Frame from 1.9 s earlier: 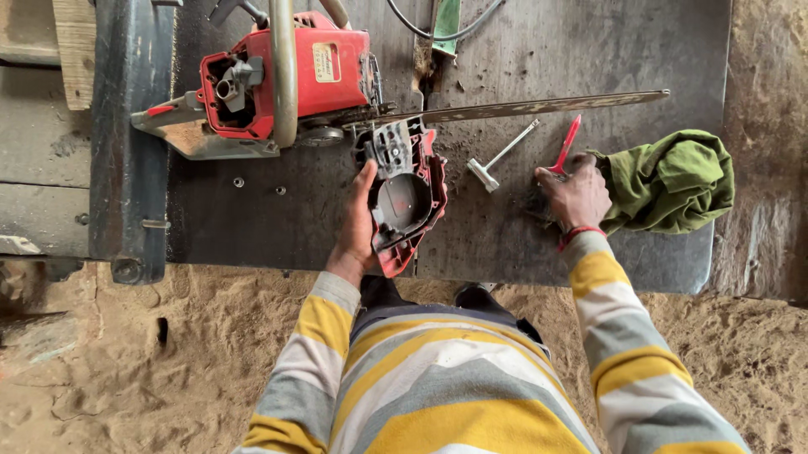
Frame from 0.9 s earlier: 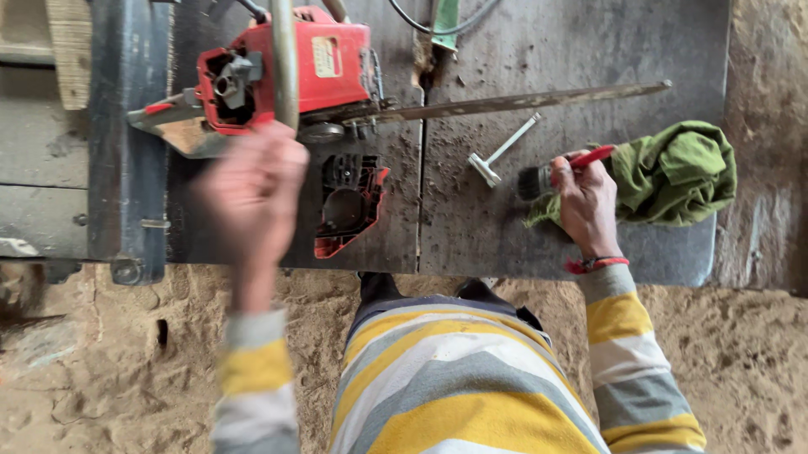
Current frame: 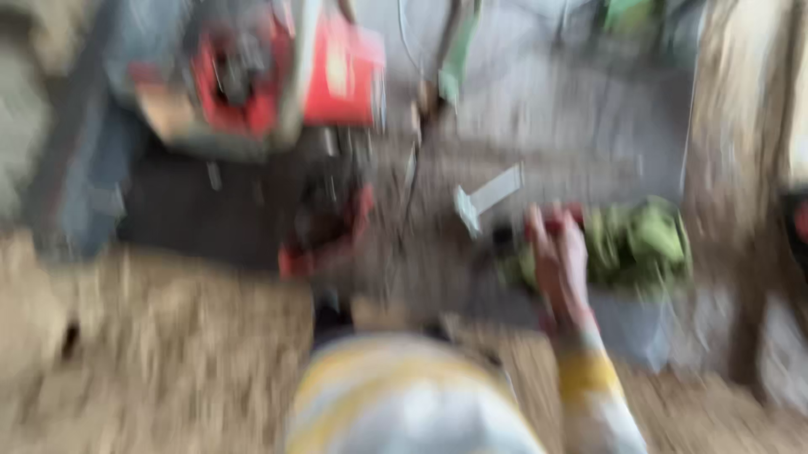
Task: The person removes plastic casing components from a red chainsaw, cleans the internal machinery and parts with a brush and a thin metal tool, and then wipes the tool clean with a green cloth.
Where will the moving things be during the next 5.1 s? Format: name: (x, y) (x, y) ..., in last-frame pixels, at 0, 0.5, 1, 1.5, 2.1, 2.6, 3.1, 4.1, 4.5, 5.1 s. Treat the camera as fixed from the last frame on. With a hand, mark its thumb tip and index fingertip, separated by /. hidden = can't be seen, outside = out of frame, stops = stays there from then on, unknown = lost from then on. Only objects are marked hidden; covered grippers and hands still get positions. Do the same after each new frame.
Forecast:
red and black plastic chainsaw side cover: (326, 224) (326, 224) (326, 224) (326, 224) (326, 224) (326, 224) (326, 224) (334, 229) (319, 230) (286, 233)
red-handled paintbrush: (540, 227) (590, 272) (563, 235) (589, 219) (596, 205) (677, 202) (598, 197) (434, 177) (420, 167) (422, 183)
red chainsaw: (307, 78) (307, 78) (307, 78) (307, 78) (307, 78) (307, 78) (294, 109) (306, 102) stops
left hand: (383, 317)/(380, 306) (362, 261)/(360, 254) (320, 250)/(317, 240) (242, 177)/(230, 155) (443, 183)/(445, 146) (426, 167)/(428, 162) (424, 150)/(419, 147) (360, 241)/(319, 192) (343, 233)/(293, 189) (312, 238)/(254, 200)
right hand: (534, 215)/(536, 226) (576, 249)/(577, 251) (566, 236)/(563, 228) (579, 214)/(578, 207) (594, 196)/(593, 193) (683, 181)/(671, 181) (594, 196)/(594, 186) (449, 178)/(437, 170) (425, 181)/(413, 174) (422, 189)/(414, 180)

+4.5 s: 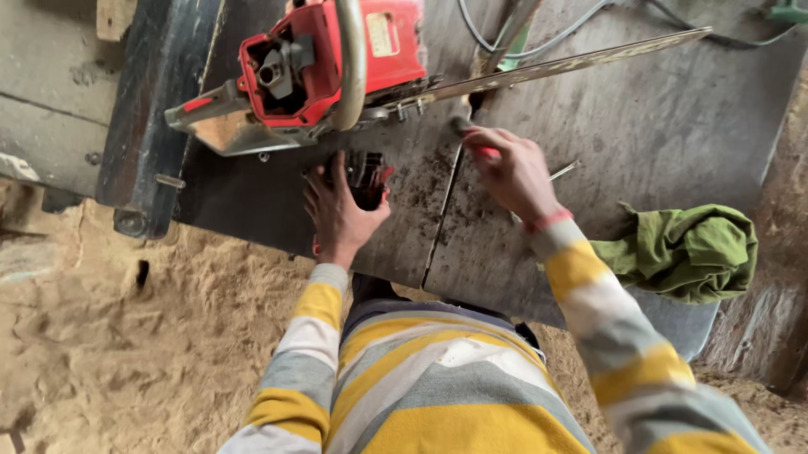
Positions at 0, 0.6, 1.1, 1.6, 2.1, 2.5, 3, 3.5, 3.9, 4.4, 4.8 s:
red and black plastic chainsaw side cover: (361, 192) (328, 191) (318, 198) (332, 200) (312, 205) stops
red-handled paintbrush: (473, 139) (474, 157) (496, 139) (491, 152) (482, 164) (465, 242) (582, 139) (656, 171) (622, 199) (635, 158) (595, 150)
metal T-shaped socket wrench: (555, 175) (555, 175) (555, 175) (555, 175) (555, 175) (555, 175) (555, 175) (566, 197) (546, 199) (488, 189) (459, 186)
left hand: (384, 197)/(338, 148) (353, 200)/(300, 157) (344, 213)/(293, 169) (361, 209)/(313, 166) (379, 204)/(353, 171) (385, 197)/(370, 162) (491, 205)/(484, 182) (534, 231)/(517, 209) (509, 228)/(506, 201) (464, 211)/(456, 200) (404, 185)/(425, 207)
right hand: (476, 153)/(464, 144) (471, 161)/(464, 150) (499, 135)/(497, 127) (501, 150)/(494, 144) (486, 164)/(478, 164) (476, 242)/(470, 237) (587, 135)/(596, 128) (670, 168)/(678, 165) (646, 190)/(649, 182) (649, 162)/(655, 154) (599, 155)/(605, 145)

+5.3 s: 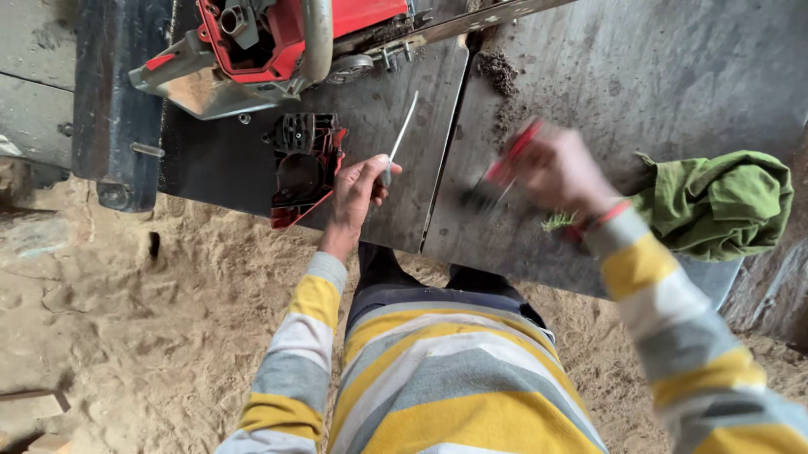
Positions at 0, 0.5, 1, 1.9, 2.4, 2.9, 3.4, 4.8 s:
red-handled paintbrush: (505, 166) (535, 193) (686, 132) (615, 46) (578, 45) (622, 135) (558, 82) (610, 208)
metal T-shaped socket wrench: (396, 145) (401, 131) (416, 125) (417, 123) (416, 123) (419, 121) (419, 125) (417, 117)
left hand: (380, 158)/(395, 169) (417, 166)/(390, 152) (417, 173)/(390, 148) (417, 173)/(393, 148) (417, 172)/(393, 146) (421, 170)/(395, 146) (418, 173)/(393, 149) (421, 164)/(393, 142)
right hand: (516, 148)/(511, 146) (543, 192)/(536, 182) (708, 131)/(716, 129) (638, 37)/(643, 38) (601, 33)/(607, 32) (639, 134)/(645, 132) (577, 91)/(579, 90) (622, 206)/(625, 200)

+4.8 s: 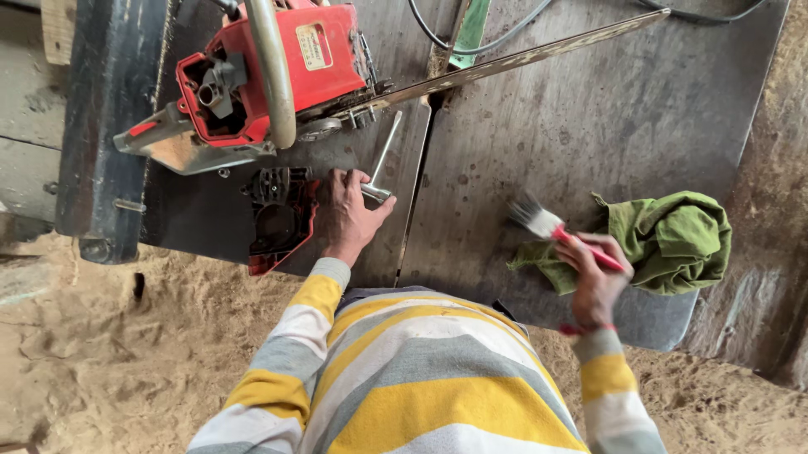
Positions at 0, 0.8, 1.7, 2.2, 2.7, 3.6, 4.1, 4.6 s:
red-handled paintbrush: (563, 237) (510, 152) (364, 166) (350, 174) (359, 178) (448, 193) (511, 179) (531, 157)
metal T-shaped socket wrench: (383, 159) (388, 159) (392, 126) (377, 137) (375, 167) (468, 161) (541, 151) (558, 126)
green cloth: (656, 243) (656, 243) (632, 217) (496, 172) (475, 265) (579, 151) (661, 336) (634, 105)
left hand: (391, 200)/(364, 181) (395, 201)/(369, 177) (385, 184)/(356, 155) (377, 187)/(354, 184) (393, 187)/(372, 195) (478, 210)/(448, 203) (538, 199)/(513, 186) (550, 180)/(523, 164)
right hand: (573, 235)/(576, 229) (528, 157)/(527, 154) (608, 188)/(672, 186) (473, 173)/(474, 136) (459, 290)/(456, 265) (520, 169)/(548, 135) (639, 329)/(650, 327) (570, 102)/(603, 78)

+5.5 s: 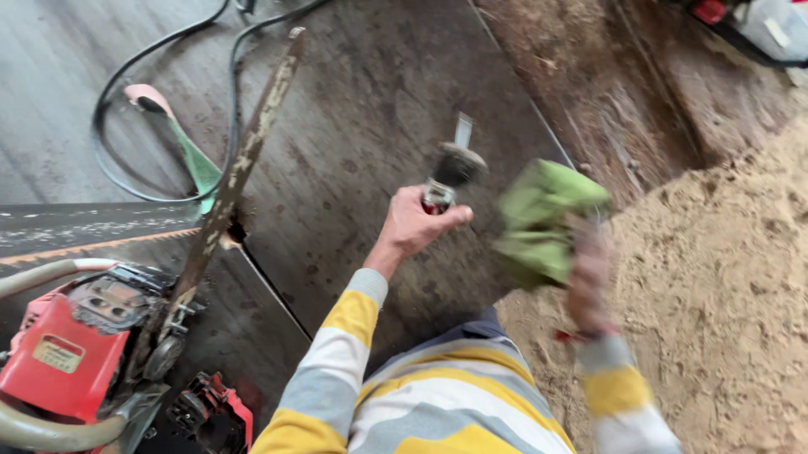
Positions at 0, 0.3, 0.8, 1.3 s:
red-handled paintbrush: (438, 199) (454, 229) (446, 239) hidden
metal T-shaped socket wrench: (460, 146) (465, 169) (476, 212) hidden
green cloth: (547, 221) (496, 192) (576, 141) (433, 201)
left hand: (465, 213)/(444, 216) (490, 242)/(485, 238) (482, 252)/(452, 259) (468, 263)/(443, 236)
right hand: (580, 233)/(570, 217) (504, 164)/(495, 144) (576, 125)/(565, 106) (421, 181)/(432, 172)

